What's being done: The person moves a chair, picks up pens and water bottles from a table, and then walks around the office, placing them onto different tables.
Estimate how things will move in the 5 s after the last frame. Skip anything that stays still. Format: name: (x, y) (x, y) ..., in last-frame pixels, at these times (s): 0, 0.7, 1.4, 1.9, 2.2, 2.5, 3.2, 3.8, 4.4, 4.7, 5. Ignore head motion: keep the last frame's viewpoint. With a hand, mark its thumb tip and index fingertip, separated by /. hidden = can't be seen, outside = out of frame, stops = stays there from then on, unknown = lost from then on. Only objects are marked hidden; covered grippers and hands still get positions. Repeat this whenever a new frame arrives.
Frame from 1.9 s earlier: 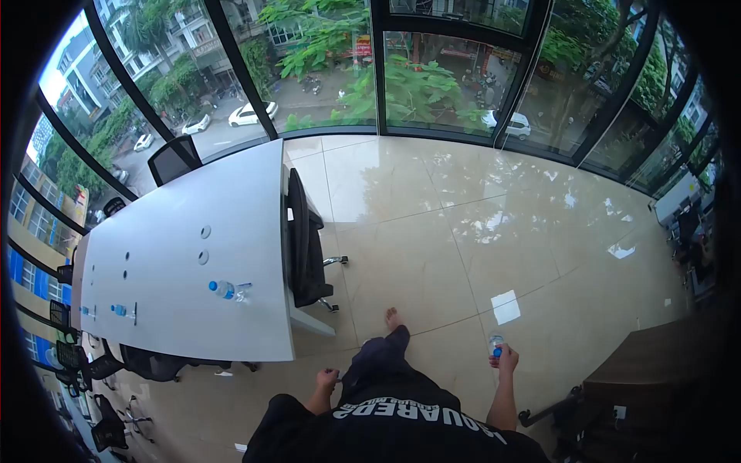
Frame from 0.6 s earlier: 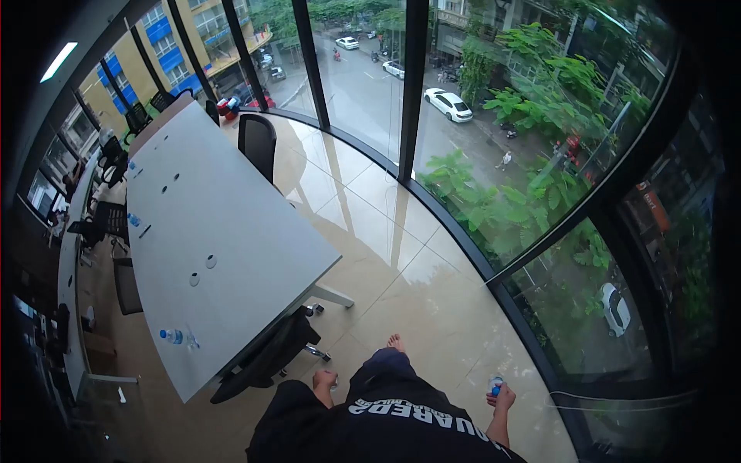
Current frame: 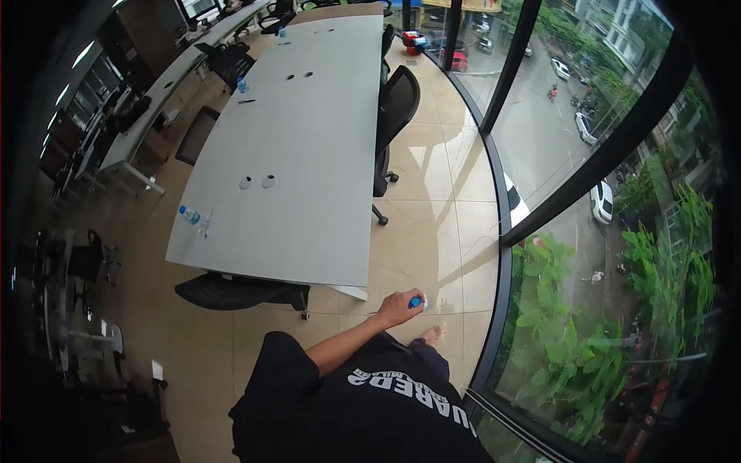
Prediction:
clear water bottle with blue cap: (418, 303) (368, 129) (370, 76) (366, 58) (355, 65) (353, 69) (349, 71) (347, 70) (347, 71) (346, 83) (346, 83)
clear water bottle with blue cap: (438, 387) (511, 254) (497, 151) (485, 105) (476, 96) (467, 89) (446, 73) hidden hidden hidden hidden
blue ballpoint pen: hidden hidden hidden hidden hidden hidden (355, 64) (347, 62) (350, 64) (351, 81) (347, 97)
blue ballpoint pen: hidden hidden hidden hidden hidden hidden hidden hidden hidden (352, 81) (349, 98)
left hand: (422, 305)/(419, 298) (381, 104)/(374, 105) (374, 55)/(369, 57) (368, 41)/(364, 43) (357, 49)/(353, 52) (353, 54)/(349, 56) (349, 58)/(343, 60) (348, 57)/(343, 58) (348, 56)/(344, 58) (331, 74)/(333, 78) (328, 96)/(333, 99)
right hand: (440, 402)/(441, 403) (519, 248)/(513, 254) (505, 158)/(504, 165) (488, 101)/(486, 106) (476, 93)/(475, 99) (467, 82)/(468, 87) (445, 68)/(446, 73) (449, 77)/(450, 82) (450, 85)/(449, 88) (452, 84)/(450, 85) (451, 81)/(449, 82)

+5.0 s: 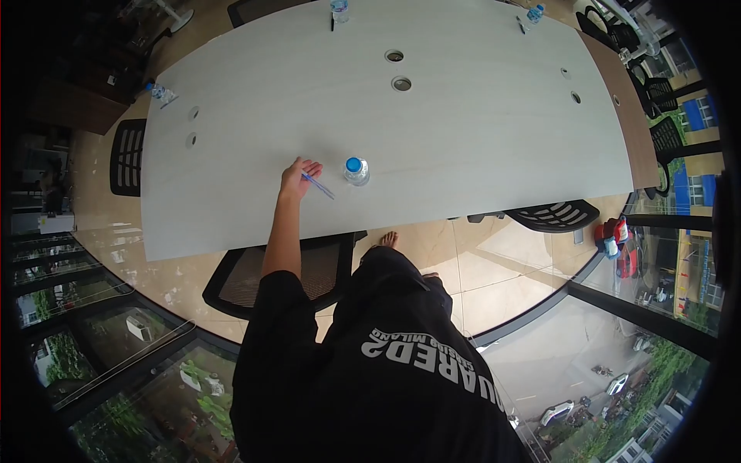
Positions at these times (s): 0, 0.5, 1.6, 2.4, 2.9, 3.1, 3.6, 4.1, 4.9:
clear water bottle with blue cap: hidden hidden hidden (461, 324) (460, 325) (459, 325) (458, 325) (493, 328) (551, 330)
blue ballpoint pen: (318, 184) (315, 181) (315, 177) (322, 182) (344, 177) (345, 176) (346, 179) (350, 186) (350, 186)
blue ballpoint pen: (317, 188) (311, 190) (280, 224) hidden hidden hidden hidden hidden hidden
left hand: (299, 154)/(313, 161) (288, 163)/(296, 175) (318, 194)/(312, 192) (326, 187)/(318, 183) (351, 190)/(340, 178) (351, 189)/(341, 177) (352, 188)/(342, 180) (346, 192)/(333, 187) (474, 205)/(464, 205)
right hand: (455, 342)/(458, 336) (456, 339)/(460, 333) (459, 337)/(452, 338) (467, 330)/(463, 328) (463, 335)/(456, 337) (462, 335)/(454, 337) (460, 336)/(460, 334) (460, 338)/(457, 336) (549, 329)/(543, 326)

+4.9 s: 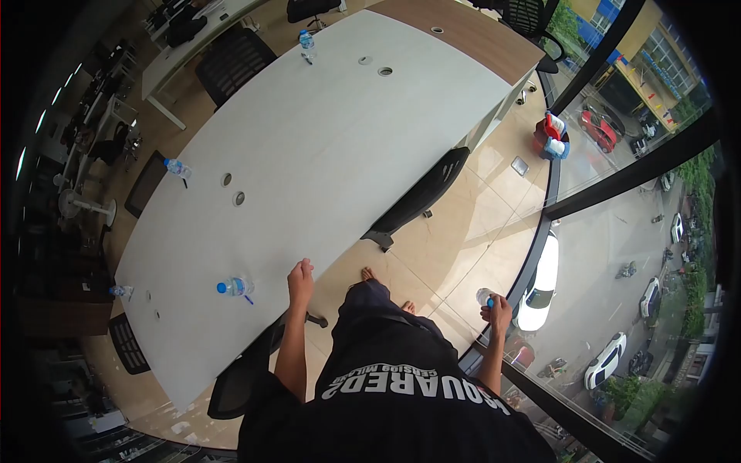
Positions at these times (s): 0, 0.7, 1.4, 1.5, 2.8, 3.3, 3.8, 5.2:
clear water bottle with blue cap: (486, 300) (443, 116) (421, 90) (421, 91) (416, 105) stops
blue ballpoint pen: hidden (308, 247) (398, 225) (401, 223) (392, 187) (387, 169) (399, 165) (406, 125)
left hand: (305, 259)/(309, 262) (280, 231)/(297, 234) (369, 219)/(387, 212) (372, 217)/(389, 210) (376, 191)/(386, 189) (396, 163)/(395, 168) (404, 158)/(403, 163) (384, 192)/(393, 199)
right hand: (495, 296)/(490, 296) (449, 109)/(451, 104) (420, 92)/(418, 89) (422, 94)/(422, 89) (421, 117)/(415, 101) (418, 160)/(419, 162) (420, 151)/(418, 147) (415, 129)/(423, 129)

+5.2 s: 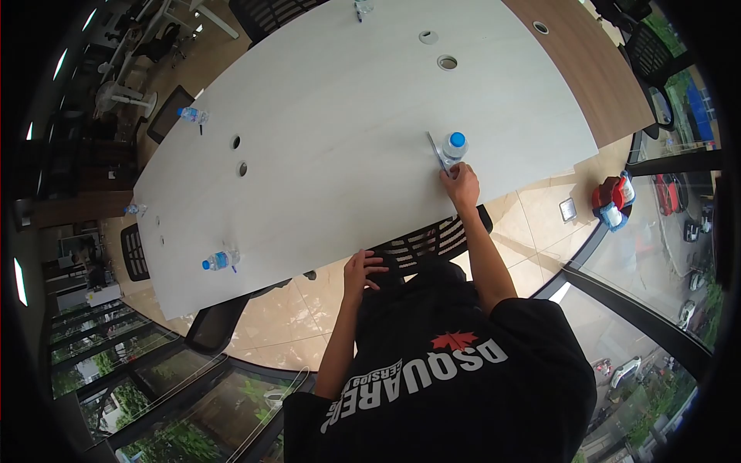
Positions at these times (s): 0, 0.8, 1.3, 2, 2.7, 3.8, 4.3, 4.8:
left hand: (363, 251)/(374, 254) outside outside outside outside/(183, 461) (129, 411)/(133, 410) (117, 386)/(118, 384) (154, 321)/(155, 319)
right hand: (444, 172)/(455, 173) (427, 214)/(437, 215) (314, 330)/(321, 325) (323, 319)/(331, 318) (252, 344)/(258, 341) (185, 338)/(189, 336) (174, 323)/(177, 323) (157, 311)/(159, 312)

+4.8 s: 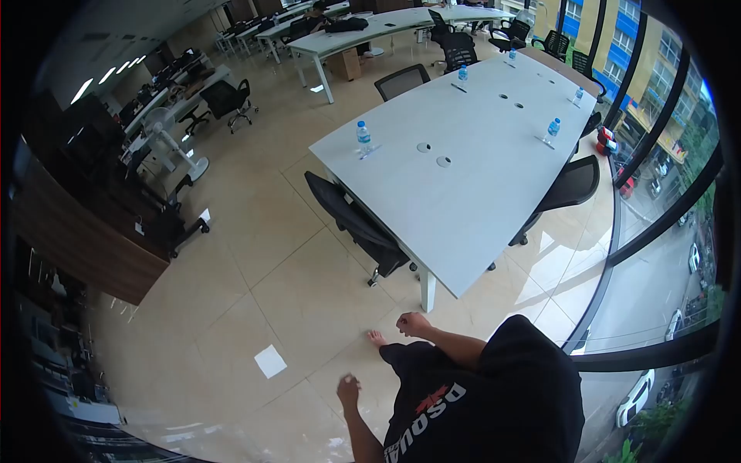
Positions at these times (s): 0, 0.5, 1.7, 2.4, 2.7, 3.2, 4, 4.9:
left hand: (354, 381)/(351, 379) (308, 383)/(309, 388) (222, 257)/(223, 260) (231, 203)/(233, 208) (215, 197)/(217, 201) (234, 173)/(235, 178) (278, 131)/(278, 135) (278, 115)/(279, 118)
right hand: (398, 324)/(400, 327) (323, 291)/(329, 297) (267, 222)/(271, 227) (265, 244)/(269, 249) (253, 211)/(254, 217) (282, 185)/(284, 189) (305, 159)/(304, 165) (312, 124)/(311, 129)

